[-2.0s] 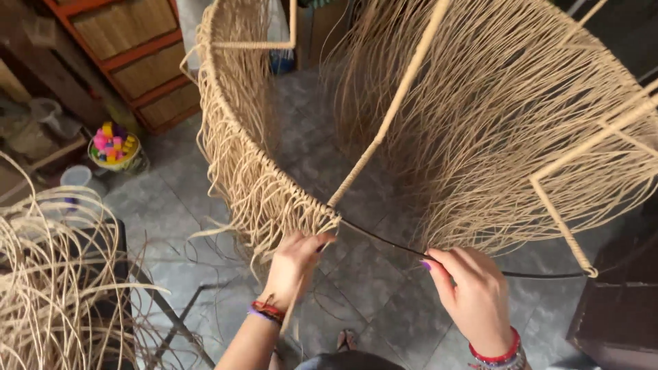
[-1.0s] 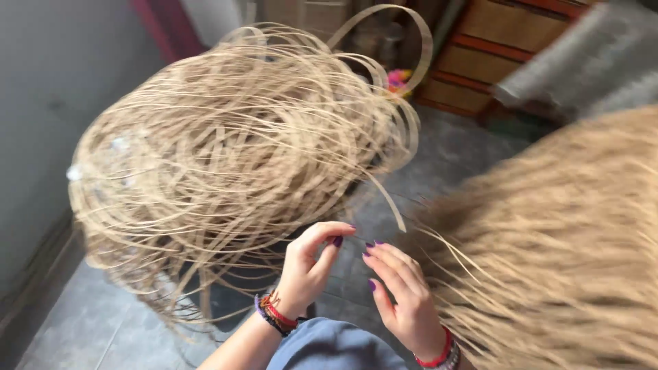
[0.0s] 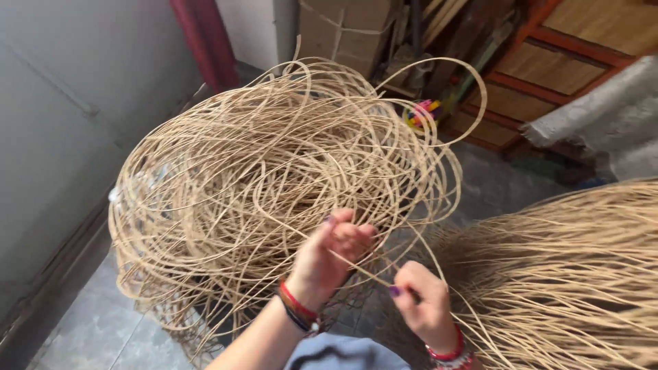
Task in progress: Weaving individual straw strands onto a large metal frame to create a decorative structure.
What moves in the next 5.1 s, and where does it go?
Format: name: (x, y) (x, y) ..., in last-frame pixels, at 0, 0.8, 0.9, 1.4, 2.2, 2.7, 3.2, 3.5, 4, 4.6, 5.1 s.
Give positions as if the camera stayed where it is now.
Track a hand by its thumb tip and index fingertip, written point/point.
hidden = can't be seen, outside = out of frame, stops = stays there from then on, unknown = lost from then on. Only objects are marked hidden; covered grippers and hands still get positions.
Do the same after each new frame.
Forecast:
long straw strand: (360, 268) (443, 308) (453, 336) (471, 346) outside outside outside outside outside outside outside
left hand: (334, 220)/(357, 214) (427, 331)/(420, 332) (437, 353)/(429, 345) (472, 257)/(485, 272) outside outside outside outside outside outside outside
right hand: (396, 281)/(399, 297) (464, 275)/(445, 274) (472, 283)/(453, 285) outside outside outside outside outside outside outside outside

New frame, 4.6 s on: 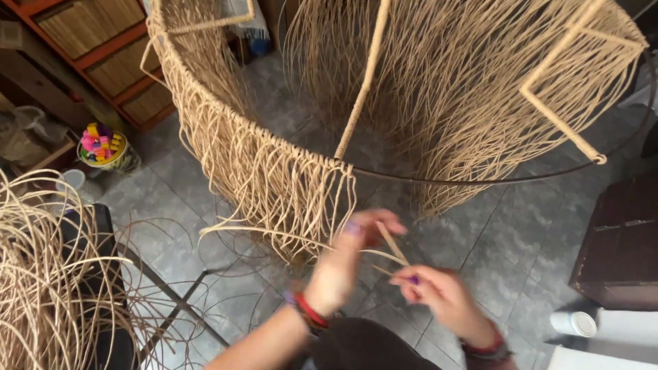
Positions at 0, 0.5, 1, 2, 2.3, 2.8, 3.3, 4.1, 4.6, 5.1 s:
long straw strand: (370, 262) (382, 269) (397, 266) (398, 268) (380, 252) (406, 271) (397, 279) (375, 245) (355, 250) (363, 254)
left hand: (350, 227)/(390, 218) (378, 234)/(409, 221) (348, 220)/(374, 206) (393, 251)/(412, 250) (297, 214)/(315, 205) (372, 282)/(386, 275) (401, 309)/(403, 260) (311, 265)/(332, 258) (312, 266)/(316, 267) (335, 269)/(349, 260)
right hand: (418, 279)/(409, 285) (415, 270)/(414, 285) (430, 271)/(413, 281) (407, 275)/(412, 294) (449, 279)/(437, 282) (446, 276)/(437, 277) (413, 279)/(413, 283) (427, 251)/(422, 256) (402, 249)/(398, 256) (379, 261)/(385, 267)

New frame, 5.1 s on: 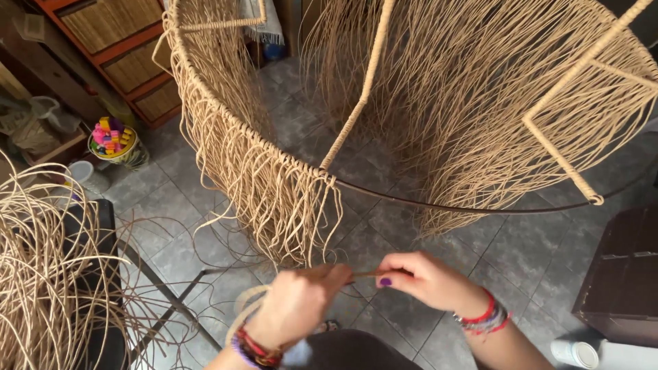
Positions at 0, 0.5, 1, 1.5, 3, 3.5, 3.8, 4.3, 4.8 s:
long straw strand: (362, 274) (336, 249) (347, 247) (380, 152) (370, 145) (378, 211) (407, 233) (394, 250) (396, 221)
left hand: (333, 288)/(347, 279) (293, 246)/(313, 238) (314, 237)/(322, 226) (342, 244)/(365, 225) (375, 214)/(373, 195) (307, 215)/(312, 221) (384, 211)/(404, 198) (344, 216)/(350, 210) (361, 206)/(382, 196)
right hand: (377, 283)/(383, 290) (376, 255)/(354, 250) (386, 264)/(391, 278) (425, 202)/(420, 179) (412, 239)/(409, 233) (406, 239)/(395, 244) (401, 240)/(395, 244) (398, 245)/(392, 246) (400, 247)/(392, 248)

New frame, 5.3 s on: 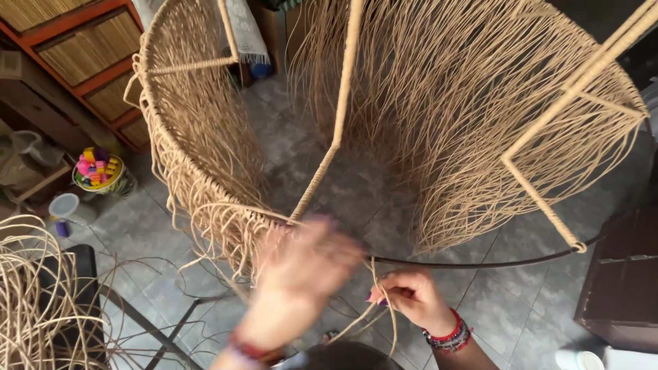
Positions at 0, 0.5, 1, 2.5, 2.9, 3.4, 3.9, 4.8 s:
large round metal frame with straw fringe: (365, 128) (365, 128) (365, 128) (365, 128) (365, 128) (341, 126) (26, 239) (26, 239)
long straw strand: (376, 293) (345, 289) (328, 283) (316, 273) (258, 271) (226, 263) (290, 322) hidden
left hand: (318, 270)/(335, 246) (276, 265)/(295, 234) (297, 308)/(328, 265) (288, 264)/(298, 250) (257, 283)/(262, 316) (234, 272)/(238, 291) (298, 290)/(322, 258) outside
right hand: (381, 299)/(373, 295) (347, 287)/(344, 290) (332, 283)/(328, 291) (327, 286)/(330, 303) (316, 295)/(321, 282) (328, 259)/(335, 256) (351, 241)/(347, 230) outside

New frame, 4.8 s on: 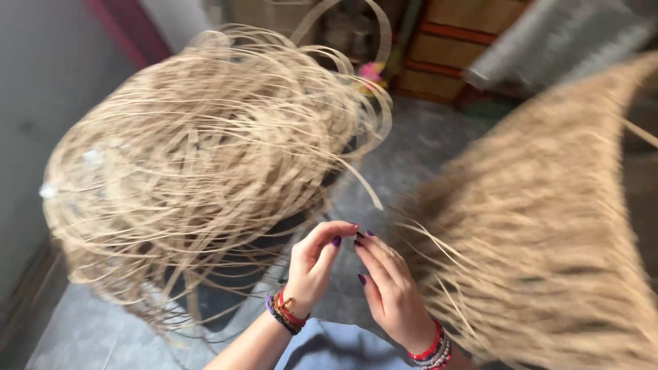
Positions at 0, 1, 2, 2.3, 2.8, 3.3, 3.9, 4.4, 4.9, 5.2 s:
long straw strand: hidden (277, 161) (344, 189) (349, 174) (323, 167) (338, 186) (381, 226) (446, 358) outside outside
left hand: (338, 237)/(353, 229) (206, 184)/(228, 169) (317, 186)/(328, 177) (384, 235)/(390, 240) (351, 201)/(359, 211) (323, 166)/(335, 174) (432, 263)/(449, 280) outside outside outside
right hand: (367, 274)/(357, 246) (285, 157)/(281, 152) (376, 202)/(370, 210) (382, 196)/(372, 203) (395, 212)/(386, 222) (404, 234)/(396, 241) (436, 317)/(424, 316) outside outside outside

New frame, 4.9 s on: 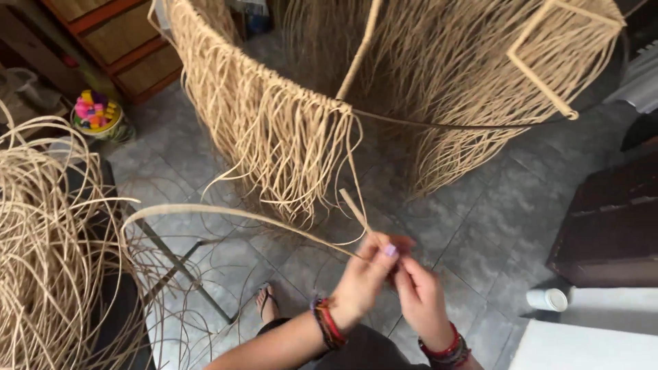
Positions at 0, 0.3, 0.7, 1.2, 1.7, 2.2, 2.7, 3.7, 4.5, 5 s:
long straw strand: (319, 242) (361, 248) (343, 214) (360, 217) (365, 219) (367, 231) (368, 198) (358, 202) (350, 222) (355, 183)
left hand: (384, 245)/(386, 250) (345, 220)/(347, 239) (355, 217)/(361, 226) (345, 189)/(358, 207) (351, 191)/(367, 190) (360, 235)/(361, 215) (282, 179)/(280, 183) (286, 201)/(293, 201) (355, 231)/(363, 196) (305, 172)/(329, 165)
right hand: (400, 266)/(397, 277) (421, 265)/(410, 261) (391, 253)/(380, 254) (385, 237)/(371, 245) (386, 237)/(369, 243) (385, 242)/(379, 255) (463, 253)/(450, 256) (426, 227)/(417, 233) (352, 217)/(356, 226) (395, 202)/(400, 218)

